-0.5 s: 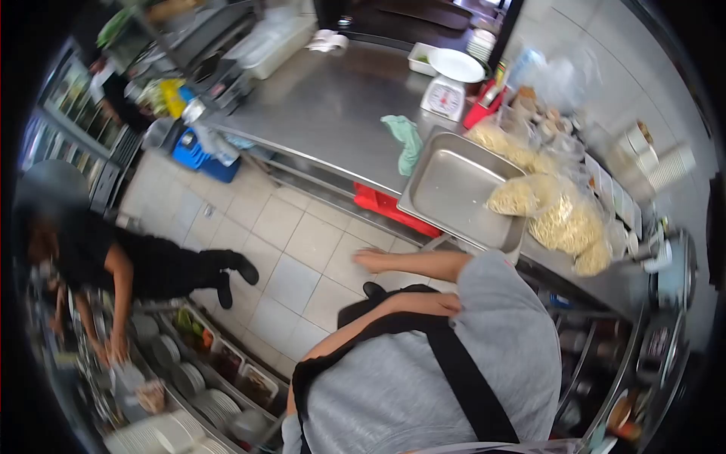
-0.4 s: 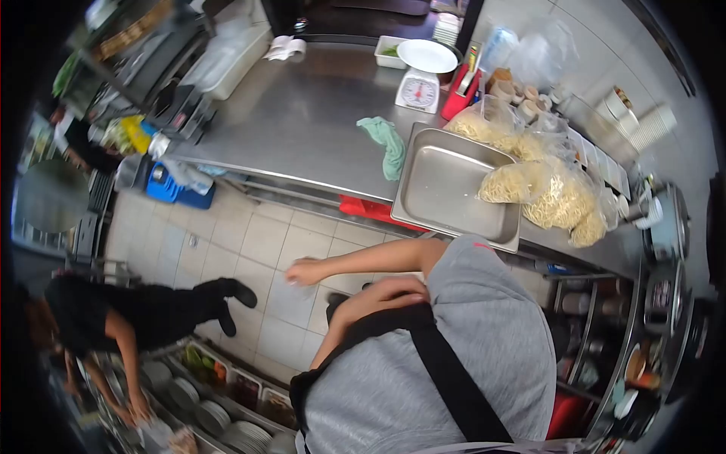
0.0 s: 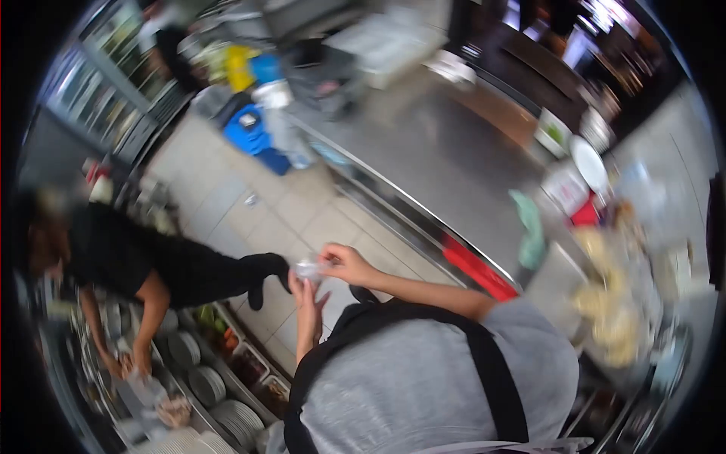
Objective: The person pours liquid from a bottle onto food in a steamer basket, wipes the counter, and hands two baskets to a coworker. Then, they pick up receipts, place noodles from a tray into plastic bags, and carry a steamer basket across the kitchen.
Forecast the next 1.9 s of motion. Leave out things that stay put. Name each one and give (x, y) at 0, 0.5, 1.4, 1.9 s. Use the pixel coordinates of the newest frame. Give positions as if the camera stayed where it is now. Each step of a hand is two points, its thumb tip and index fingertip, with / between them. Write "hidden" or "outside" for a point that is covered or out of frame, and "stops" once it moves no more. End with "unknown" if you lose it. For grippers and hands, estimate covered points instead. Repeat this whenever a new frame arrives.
crumpled clear plastic: (309, 269) (266, 150) (187, 96) hidden
left hand: (309, 280)/(308, 270) (258, 151)/(263, 142) (158, 166)/(156, 168) (154, 122)/(155, 119)
right hand: (323, 272)/(323, 265) (274, 150)/(268, 145) (192, 105)/(189, 97) (201, 124)/(204, 124)

